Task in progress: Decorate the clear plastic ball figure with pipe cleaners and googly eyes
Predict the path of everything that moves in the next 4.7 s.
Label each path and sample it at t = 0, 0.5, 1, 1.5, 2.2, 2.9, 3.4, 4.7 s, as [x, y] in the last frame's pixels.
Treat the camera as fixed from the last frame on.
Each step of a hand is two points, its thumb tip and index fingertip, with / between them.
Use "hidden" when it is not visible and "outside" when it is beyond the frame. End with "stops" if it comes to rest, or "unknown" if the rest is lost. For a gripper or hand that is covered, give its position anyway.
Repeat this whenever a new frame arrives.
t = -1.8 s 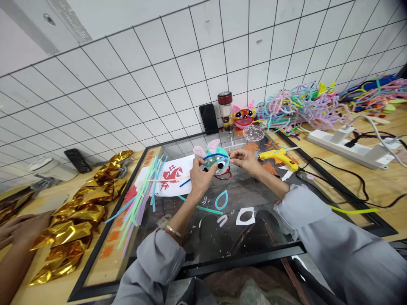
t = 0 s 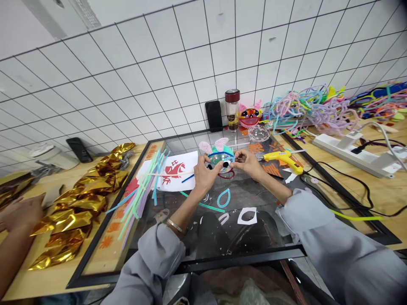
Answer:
left hand: [219, 162]/[209, 162] [221, 165]/[210, 163] [227, 169]/[212, 160] [226, 168]/[211, 160] [220, 165]/[212, 162] [212, 163]/[206, 162] [220, 166]/[203, 155] [217, 165]/[202, 160]
right hand: [228, 167]/[237, 158] [228, 166]/[237, 159] [228, 167]/[237, 159] [228, 166]/[237, 159] [228, 166]/[237, 159] [229, 162]/[233, 160] [227, 165]/[230, 163] [224, 172]/[225, 150]

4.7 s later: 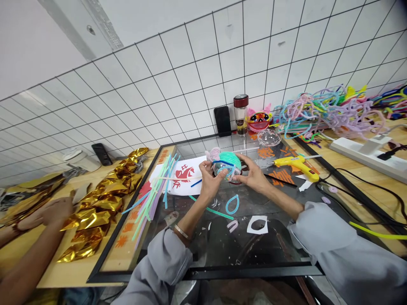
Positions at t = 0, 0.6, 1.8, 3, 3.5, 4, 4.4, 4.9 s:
right hand: [233, 178]/[234, 155] [233, 177]/[232, 160] [236, 170]/[238, 173] [239, 165]/[240, 167] [238, 170]/[238, 162] [239, 169]/[242, 159] stops

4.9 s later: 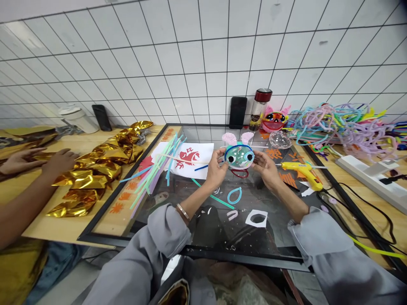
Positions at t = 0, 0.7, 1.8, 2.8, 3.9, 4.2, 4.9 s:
left hand: [229, 163]/[226, 151] [235, 162]/[229, 151] [236, 160]/[232, 147] [244, 168]/[232, 150] [242, 163]/[231, 148] stops
right hand: [248, 164]/[252, 153] [252, 161]/[254, 151] [253, 162]/[256, 151] [252, 169]/[255, 150] [248, 170]/[254, 172] stops

